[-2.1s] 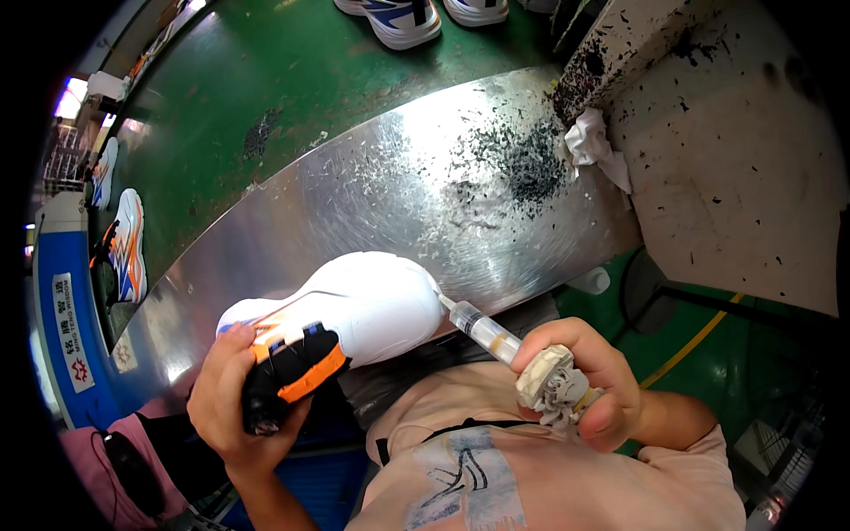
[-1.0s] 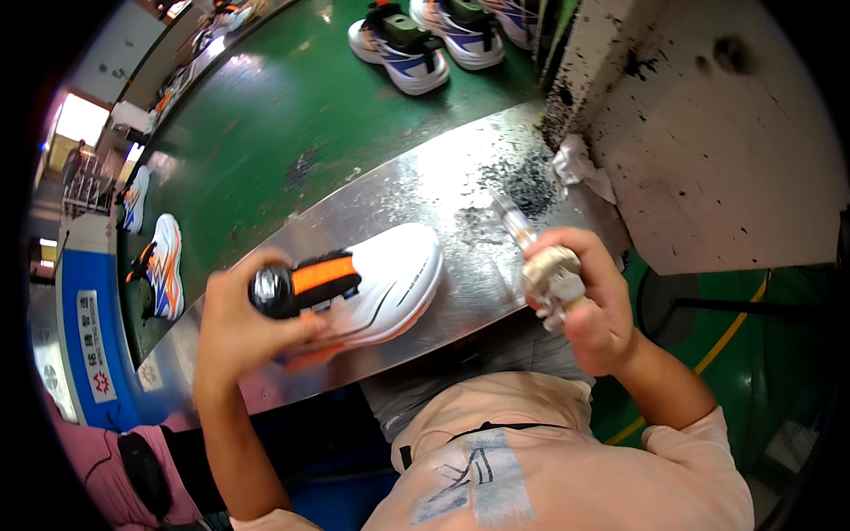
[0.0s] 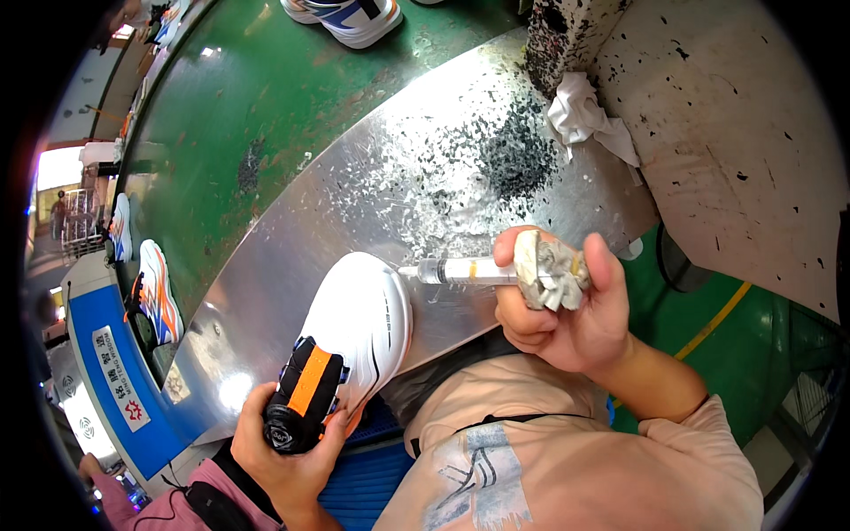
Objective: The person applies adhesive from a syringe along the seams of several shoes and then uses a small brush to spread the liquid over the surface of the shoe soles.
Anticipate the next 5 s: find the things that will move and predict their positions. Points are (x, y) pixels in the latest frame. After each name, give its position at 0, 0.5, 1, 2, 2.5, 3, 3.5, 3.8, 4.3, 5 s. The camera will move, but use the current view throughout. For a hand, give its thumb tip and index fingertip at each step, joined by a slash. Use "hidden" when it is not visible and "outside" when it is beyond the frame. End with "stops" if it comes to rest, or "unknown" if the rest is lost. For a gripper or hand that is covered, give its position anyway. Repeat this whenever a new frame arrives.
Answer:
clear syringe with padded grip: (494, 272) (482, 273) (461, 235) (310, 288) (304, 296) (309, 293) (504, 263) (514, 232) (511, 248) (519, 310)
white, blue and orange sneaker: (343, 348) (349, 344) (251, 326) (259, 323) (256, 321) (255, 315) (207, 158) (259, 43) (275, 53) (275, 53)
white, blue and orange sneaker: (155, 295) (155, 295) (155, 295) (155, 295) (155, 295) (155, 295) (155, 295) (155, 295) (168, 278) (249, 330)
left hand: (326, 415)/(274, 389) (326, 416)/(274, 387) (220, 336)/(204, 323) (219, 323)/(204, 310) (218, 321)/(203, 309) (215, 321)/(203, 311) (169, 148)/(150, 156) (288, 78)/(246, 51) (163, 305)/(158, 306) (299, 389)/(250, 383)
right hand: (606, 227)/(495, 261) (584, 233)/(477, 266) (434, 285)/(444, 188) (315, 348)/(301, 271) (310, 348)/(291, 282) (314, 346)/(295, 276) (478, 309)/(489, 242) (482, 299)/(493, 232) (484, 303)/(490, 244) (545, 353)/(507, 271)

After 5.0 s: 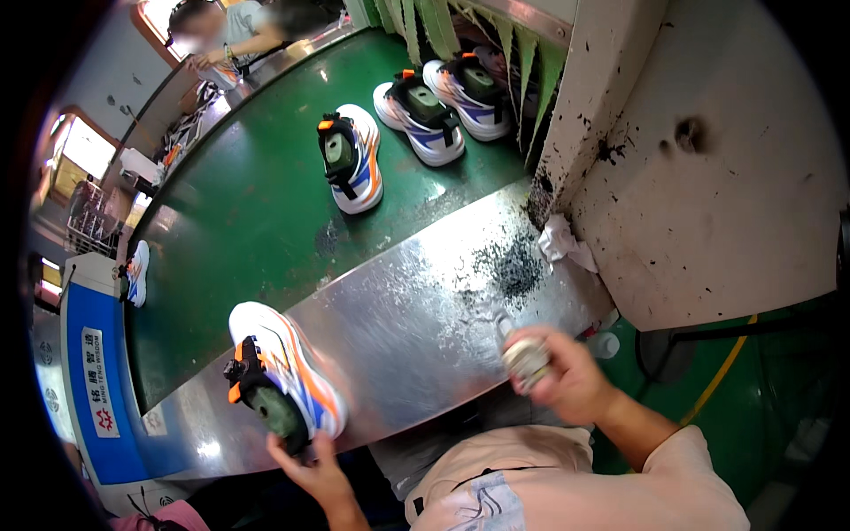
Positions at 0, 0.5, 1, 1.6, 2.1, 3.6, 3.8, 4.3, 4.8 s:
clear syringe with padded grip: (521, 353) (551, 284) (528, 316) (417, 326) (248, 408) (412, 444) (446, 432) (477, 396) (491, 368)
white, blue and orange sneaker: (283, 376) (332, 370) (342, 418) (340, 426) (345, 421) (349, 431) (353, 428) (363, 412) (390, 382)
left hand: (322, 433)/(272, 421) (319, 400)/(304, 348) (358, 458)/(348, 450) (383, 469)/(372, 458) (396, 477)/(390, 468) (384, 479)/(379, 471) (382, 472)/(369, 463) (381, 462)/(342, 426) (373, 408)/(347, 359)
right hand: (538, 373)/(512, 334) (580, 273)/(541, 277) (525, 348)/(528, 313) (450, 311)/(417, 309) (205, 345)/(238, 402) (437, 452)/(427, 434) (507, 423)/(458, 427) (549, 371)/(479, 396) (554, 361)/(480, 372)

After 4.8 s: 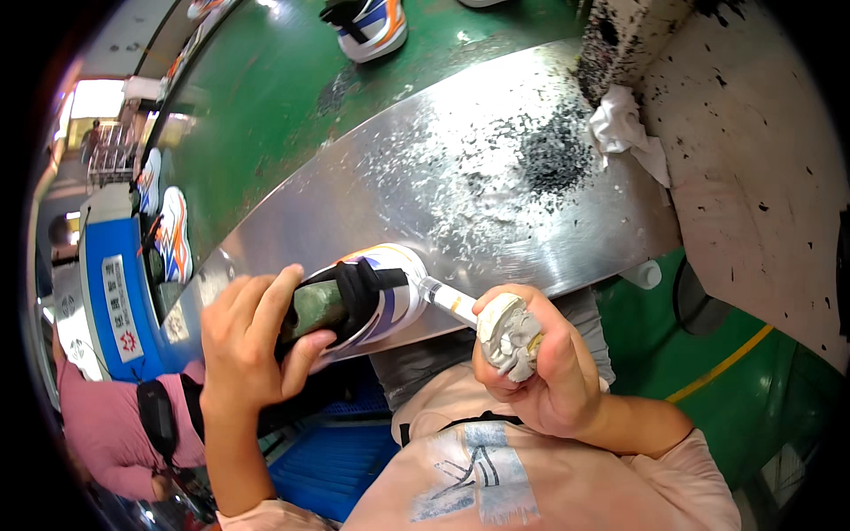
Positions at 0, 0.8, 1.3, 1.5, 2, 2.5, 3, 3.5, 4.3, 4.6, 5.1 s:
clear syringe with padded grip: (478, 316) (423, 400) (311, 295) (253, 361) (303, 400) (463, 399) (485, 379) (462, 336) (537, 216) (545, 229) (547, 227)
white, blue and orange sneaker: (356, 303) (363, 332) (309, 362) (324, 375) (355, 377) (348, 373) (337, 348) (329, 301) (247, 69) (288, 46) (288, 46)
left hand: (325, 342)/(289, 277) (304, 269)/(294, 281) (319, 399)/(307, 394) (332, 420)/(323, 427) (363, 433)/(333, 437) (327, 420)/(310, 425) (320, 402)/(267, 386) (291, 350)/(246, 281) (238, 92)/(211, 76) (245, 93)/(229, 82) (176, 252)/(172, 261)
right hand: (578, 337)/(467, 309) (487, 486)/(441, 376) (315, 210)/(298, 283) (194, 299)/(270, 345) (208, 441)/(340, 386) (606, 483)/(482, 394) (613, 471)/(498, 375) (532, 451)/(469, 345) (514, 304)/(532, 225) (506, 301)/(527, 241) (522, 291)/(536, 233)

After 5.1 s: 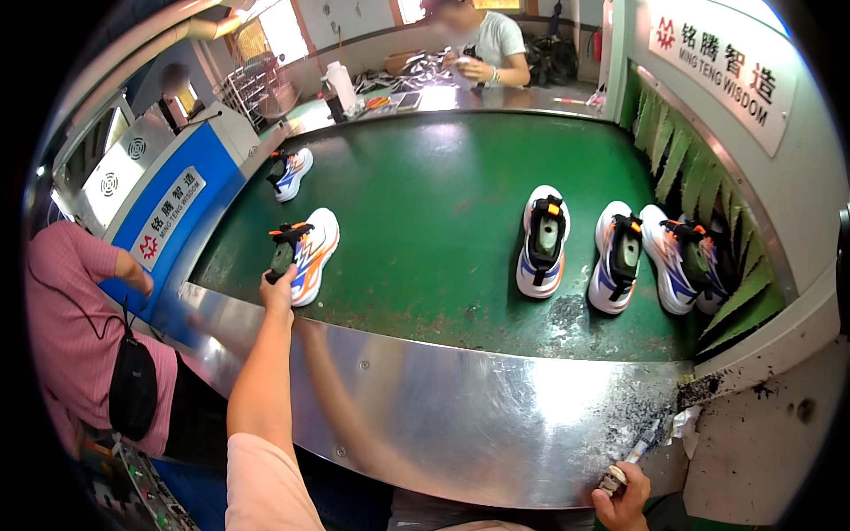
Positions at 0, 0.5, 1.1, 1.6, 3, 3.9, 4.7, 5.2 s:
clear syringe with padded grip: (627, 463) (621, 458) (645, 463) (631, 470) (409, 401) (489, 471) (558, 525) (586, 512)
white, blue and orange sneaker: (304, 256) (389, 380) (496, 451) (471, 475) (463, 466) (447, 466) (463, 478) (514, 478)
left hand: (293, 266)/(278, 264) (345, 425)/(319, 400) (470, 477)/(505, 437) (472, 525)/(471, 506) outside/(480, 527) (458, 530)/(470, 526) (465, 524)/(471, 511) (488, 520)/(482, 479)
right hand: (594, 494)/(619, 464) (589, 484)/(614, 456) (650, 471)/(643, 452) (614, 492)/(626, 467) (437, 340)/(395, 384) (546, 487)/(503, 469) outside/(561, 525) (652, 519)/(578, 512)

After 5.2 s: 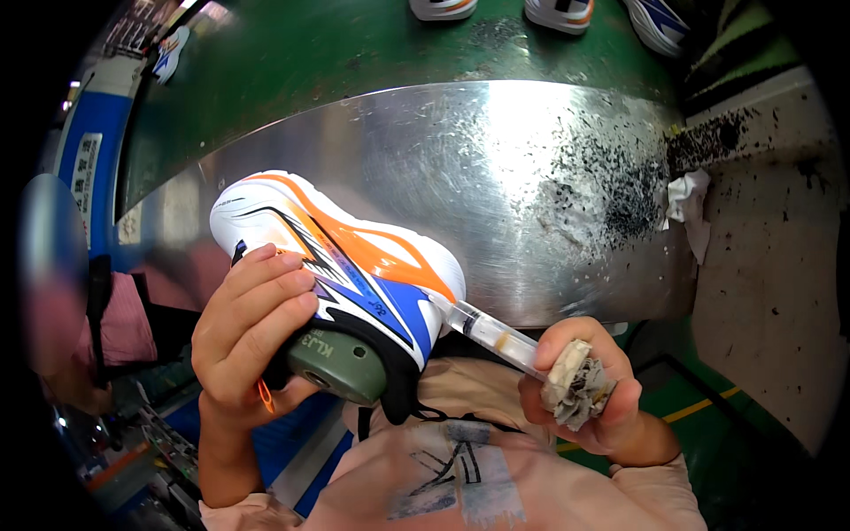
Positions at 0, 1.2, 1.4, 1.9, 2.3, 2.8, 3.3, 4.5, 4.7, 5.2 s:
clear syringe with padded grip: (521, 353) (564, 350) (524, 373) (553, 253) (298, 262) (319, 323) (487, 399) (540, 348) (534, 359) (669, 287)
white, blue and orange sneaker: (343, 285) (450, 288) (451, 293) (385, 280) (280, 315) (308, 323) (329, 344) (373, 265) (356, 250) (322, 167)
left hand: (340, 370)/(311, 294) (436, 225)/(369, 232) (440, 199)/(367, 242) (412, 372)/(453, 291) (298, 367)/(287, 375) (325, 390)/(294, 400) (315, 389)/(286, 395) (319, 312)/(270, 214) (303, 276)/(274, 175) (254, 173)/(248, 136)
right hand: (651, 394)/(515, 347) (609, 444)/(542, 345) (547, 490)/(500, 371) (620, 242)/(568, 236) (310, 128)/(308, 253) (224, 305)/(366, 316) (669, 512)/(518, 399) (610, 461)/(537, 358) (585, 484)/(522, 370) (693, 439)/(660, 289)

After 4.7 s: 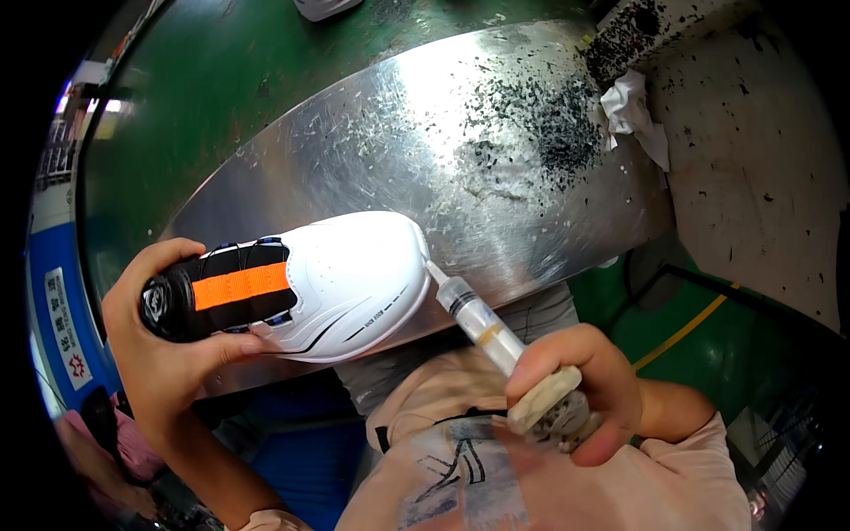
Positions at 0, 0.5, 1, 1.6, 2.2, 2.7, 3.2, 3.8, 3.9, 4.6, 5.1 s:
clear syringe with padded grip: (502, 348) (633, 220) (330, 191) (265, 212) (459, 163) (432, 296) (325, 291) (301, 276) (253, 260) (477, 182) (262, 209)
white, blue and orange sneaker: (299, 289) (242, 222) (220, 268) (209, 288) (225, 282) (220, 278) (214, 284) (216, 282) (217, 281) (223, 280) (223, 286)
left hand: (259, 334)/(200, 250) (182, 255)/(169, 220) (170, 269)/(145, 259) (166, 309)/(145, 298) (165, 316)/(149, 306) (165, 308)/(145, 292) (165, 311)/(146, 293) (164, 307)/(146, 292) (164, 305)/(145, 290) (160, 309)/(142, 295) (164, 335)/(151, 314)
right hand: (598, 469)/(498, 360) (713, 390)/(624, 223) (309, 272)/(320, 167) (264, 293)/(250, 200) (419, 222)/(449, 130) (629, 274)/(445, 279) (449, 214)/(330, 272) (377, 431)/(320, 252) (300, 435)/(256, 250) (444, 239)/(467, 157) (254, 282)/(259, 180)

